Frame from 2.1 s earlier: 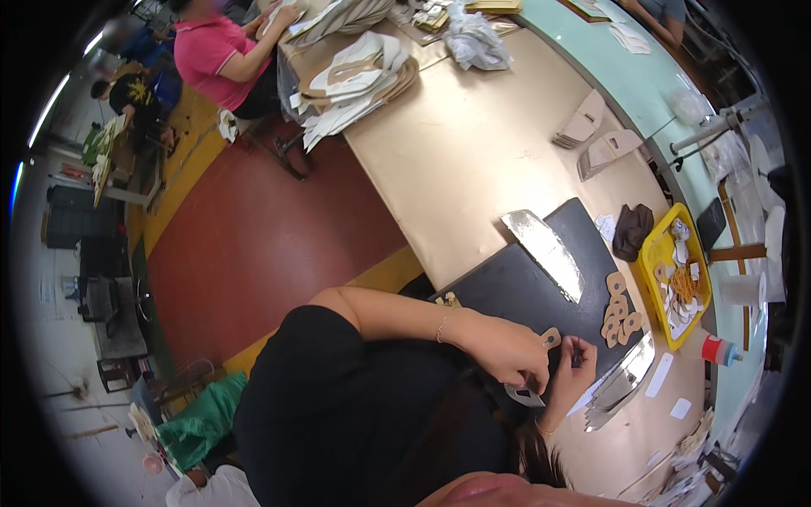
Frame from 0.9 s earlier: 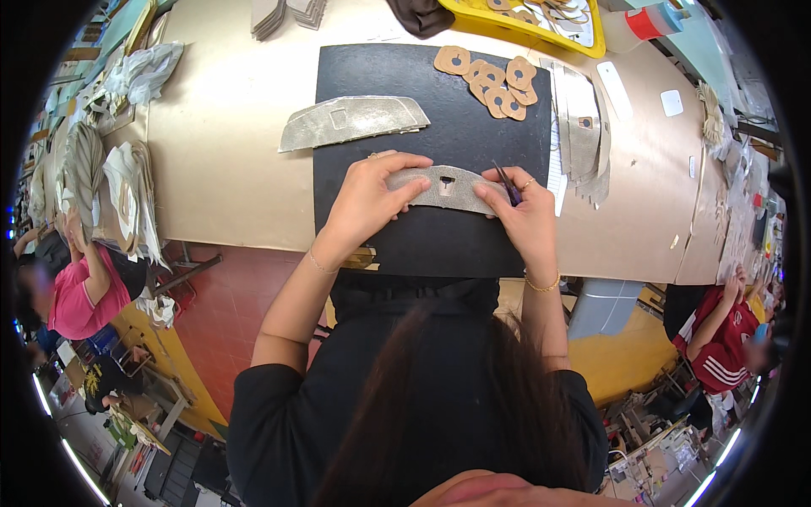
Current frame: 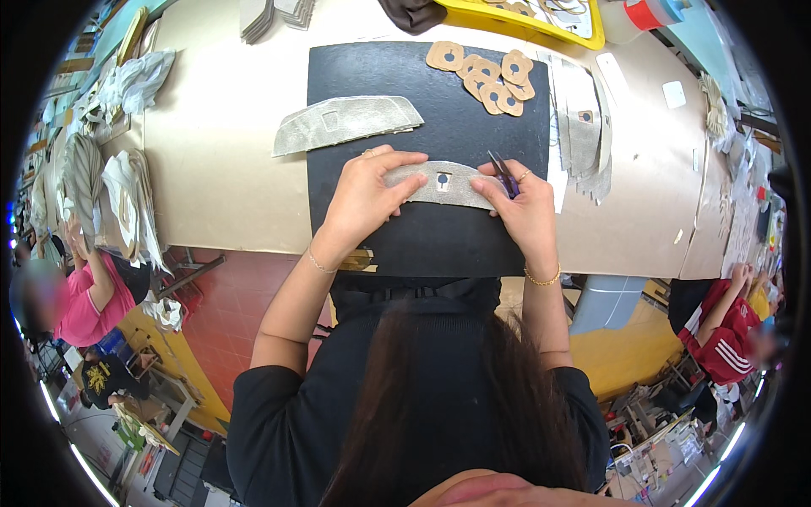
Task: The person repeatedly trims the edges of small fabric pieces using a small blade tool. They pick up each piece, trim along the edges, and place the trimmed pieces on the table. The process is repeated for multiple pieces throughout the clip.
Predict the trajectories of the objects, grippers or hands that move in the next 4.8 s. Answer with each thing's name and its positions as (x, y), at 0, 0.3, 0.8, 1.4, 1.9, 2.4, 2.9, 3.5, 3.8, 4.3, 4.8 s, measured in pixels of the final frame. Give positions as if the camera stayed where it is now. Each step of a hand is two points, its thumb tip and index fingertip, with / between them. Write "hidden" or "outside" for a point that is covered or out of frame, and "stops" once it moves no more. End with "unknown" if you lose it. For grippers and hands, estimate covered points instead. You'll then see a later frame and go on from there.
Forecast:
purple-handled thread snips: (504, 176) (504, 177) (504, 176) (503, 175) (497, 175) (494, 172) (513, 185) (617, 170) (575, 162) (557, 163) (510, 215)
silver fabric piece with cutout: (442, 184) (443, 184) (443, 184) (444, 183) (444, 182) (452, 180) (460, 182) (587, 121) stops
silver fabric piece with cutout: (341, 120) (341, 120) (341, 120) (341, 120) (341, 120) (341, 120) (341, 120) (348, 117) (347, 117) (433, 164) (419, 173)
tan patch with keyhole: (442, 184) (442, 184) (442, 184) (442, 184) (442, 184) (448, 181) (455, 177) (586, 119) stops
left hand: (424, 180)/(423, 159) (424, 181)/(423, 160) (424, 181)/(424, 161) (426, 180)/(423, 160) (421, 188)/(423, 165) (420, 213)/(436, 193) (416, 206)/(450, 182) (309, 138)/(298, 112) (335, 158)/(323, 150) (400, 190)/(405, 175) (407, 187)/(421, 161)
right hand: (474, 181)/(483, 174) (475, 181)/(482, 173) (475, 182)/(483, 172) (475, 181)/(483, 173) (474, 179)/(483, 169) (477, 180)/(483, 170) (494, 181)/(498, 169) (604, 152)/(607, 153) (548, 141)/(552, 139) (501, 162)/(510, 135) (494, 234)/(486, 185)

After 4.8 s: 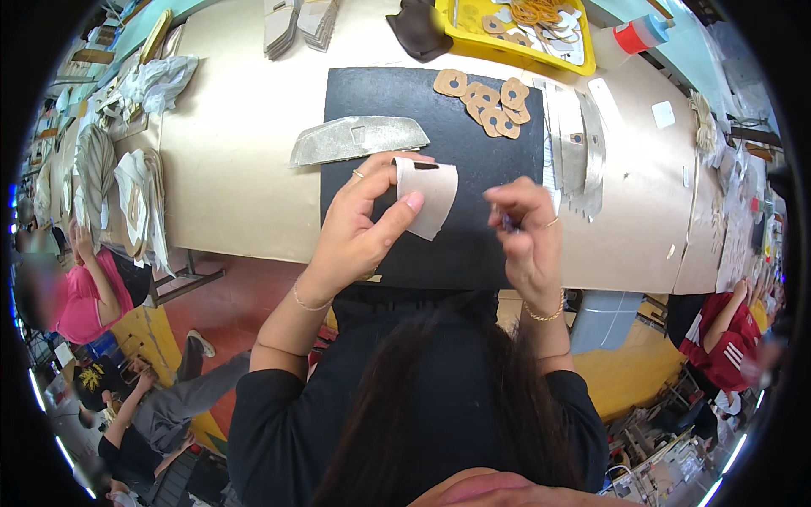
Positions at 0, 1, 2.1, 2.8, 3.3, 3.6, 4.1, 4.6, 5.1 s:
purple-handled thread snips: (507, 221) (462, 213) (463, 205) (482, 206) (473, 216) (474, 220) (471, 216) (514, 124) (531, 102)
silver fabric piece with cutout: (426, 188) (427, 214) (429, 207) (440, 202) (443, 219) (444, 220) (449, 227) (463, 246) (458, 256)
left hand: (416, 198)/(428, 176) (424, 213)/(443, 185) (429, 211)/(442, 191) (429, 220)/(448, 204) (427, 230)/(450, 220) (424, 232)/(450, 222) (431, 240)/(451, 231) (447, 267)/(457, 251) (441, 266)/(472, 242)
right hand: (493, 236)/(485, 196) (457, 230)/(462, 200) (460, 220)/(466, 194) (477, 221)/(484, 189) (478, 229)/(479, 202) (477, 232)/(480, 203) (479, 228)/(479, 205) (497, 127)/(506, 107) (511, 103)/(525, 88)

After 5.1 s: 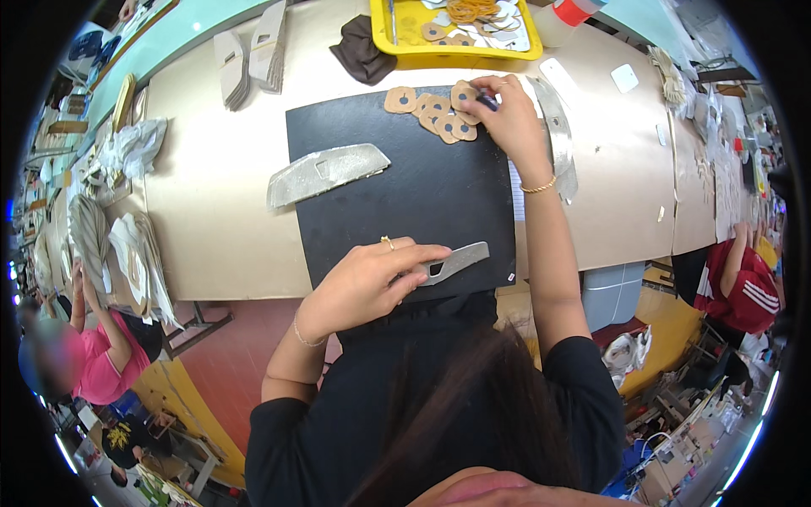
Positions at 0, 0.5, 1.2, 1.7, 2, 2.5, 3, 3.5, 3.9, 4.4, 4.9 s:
purple-handled thread snips: (485, 99) (496, 113) (488, 118) (481, 162) (452, 179) (486, 190) (485, 196) stops
silver fabric piece with cutout: (438, 266) (418, 250) (417, 250) (426, 260) (426, 273) (419, 207) (421, 206) stops
tan patch with keyhole: (464, 96) (466, 121) (460, 131) (446, 185) (420, 203) stops
left hand: (422, 279)/(447, 250) (414, 261)/(417, 226) (412, 260)/(418, 224) (421, 272)/(429, 240) (421, 286)/(434, 258) (404, 210)/(401, 188) (404, 210)/(401, 192) (403, 210)/(400, 192) (404, 210)/(400, 193) (406, 210)/(400, 192) (398, 218)/(409, 193)
right hand: (466, 104)/(477, 86) (478, 109)/(486, 106) (466, 128)/(477, 127) (454, 179)/(464, 176) (423, 185)/(439, 175) (454, 209)/(458, 191) (456, 206)/(458, 189) (457, 204)/(458, 187) stops

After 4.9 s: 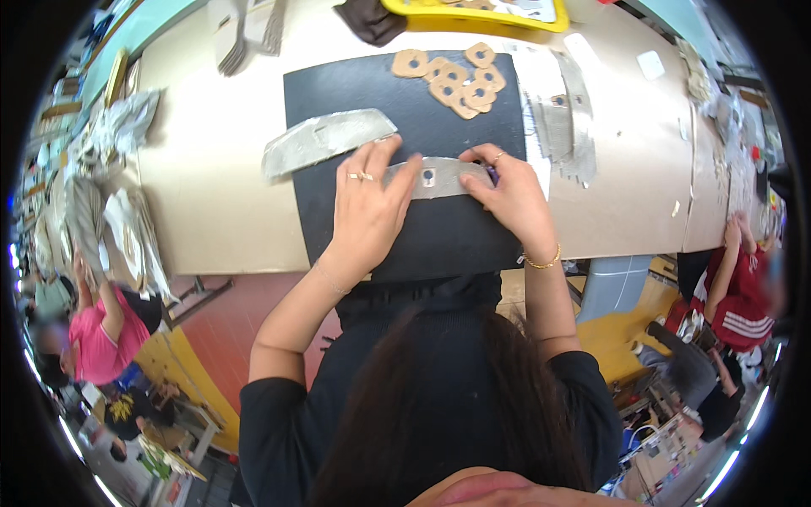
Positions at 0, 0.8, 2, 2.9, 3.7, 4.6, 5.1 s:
purple-handled thread snips: (490, 170) (440, 145) (611, 140) (536, 147) (509, 151) (471, 196) (497, 192)
silver fabric piece with cutout: (431, 177) (449, 180) (581, 95) (560, 101) stops
silver fabric piece with cutout: (326, 138) (326, 138) (326, 138) (330, 136) (396, 190) (393, 197) (389, 200)
tan patch with keyhole: (428, 177) hidden (576, 91) (559, 98) stops
left hand: (401, 191)/(414, 165) (370, 196)/(407, 178) (290, 157)/(270, 128) (312, 158)/(306, 126) (367, 205)/(354, 162) (375, 204)/(395, 175) (376, 222)/(400, 192)
right hand: (466, 176)/(467, 155) (445, 171)/(444, 155) (590, 122)/(593, 122) (516, 131)/(522, 131) (486, 162)/(475, 135) (442, 215)/(456, 169) (466, 201)/(468, 161)

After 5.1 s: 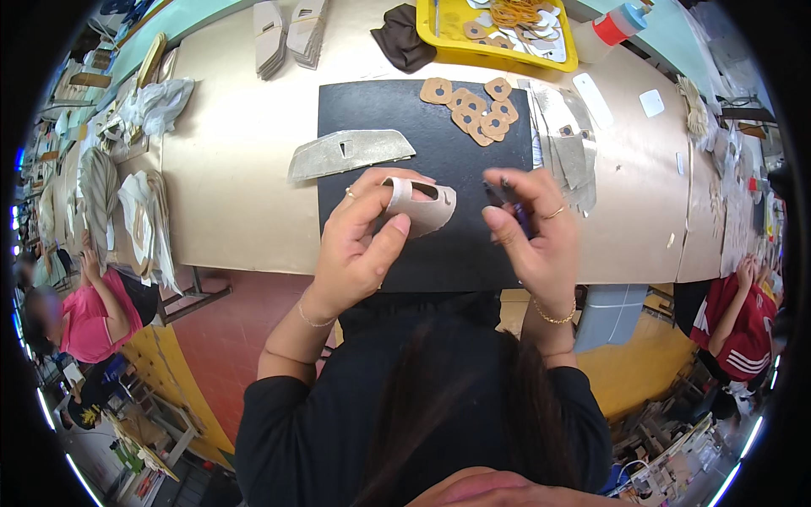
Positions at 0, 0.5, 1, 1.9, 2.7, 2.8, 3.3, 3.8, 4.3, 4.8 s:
purple-handled thread snips: (511, 207) (464, 210) (489, 196) (464, 206) (563, 254) (580, 259) (521, 222) (457, 223) stops
silver fabric piece with cutout: (421, 202) (417, 202) (424, 210) (417, 201) (411, 190) (414, 190) (426, 206) (425, 231) stops
left hand: (403, 224)/(426, 200) (405, 229)/(432, 200) (402, 230)/(431, 209) (412, 228)/(435, 195) (393, 216)/(421, 189) (396, 215)/(423, 188) (411, 221)/(437, 203) (424, 236)/(443, 227) (425, 245)/(441, 234) (428, 245)/(443, 236)
right hand: (483, 214)/(487, 178) (461, 226)/(453, 185) (486, 200)/(481, 170) (463, 220)/(451, 182) (570, 263)/(559, 240) (585, 271)/(582, 250) (490, 242)/(501, 198) (461, 240)/(462, 205) (463, 249)/(463, 212) (464, 241)/(463, 212)

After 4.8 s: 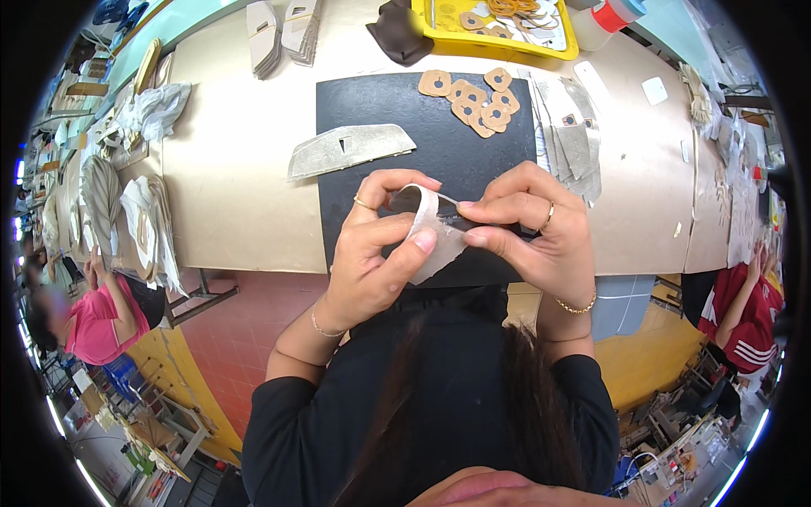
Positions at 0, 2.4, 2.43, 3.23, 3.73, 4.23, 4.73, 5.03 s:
purple-handled thread snips: (459, 223) (476, 240) (476, 240) (472, 234) (474, 239) (478, 203) (518, 120) (513, 116)
silver fabric piece with cutout: (428, 229) (438, 239) (438, 239) (440, 240) (441, 245) (443, 251) (420, 273) (422, 222)
left hand: (430, 240)/(445, 231) (419, 257)/(432, 243) (418, 257)/(432, 242) (422, 257)/(435, 242) (422, 260)/(434, 249) (422, 256)/(432, 237) (422, 257)/(420, 243) (420, 236)/(421, 197)
right hand: (466, 236)/(464, 206) (471, 260)/(467, 226) (470, 260)/(467, 225) (471, 256)/(467, 224) (474, 260)/(466, 229) (484, 220)/(483, 193) (495, 121)/(510, 103) (495, 120)/(508, 105)

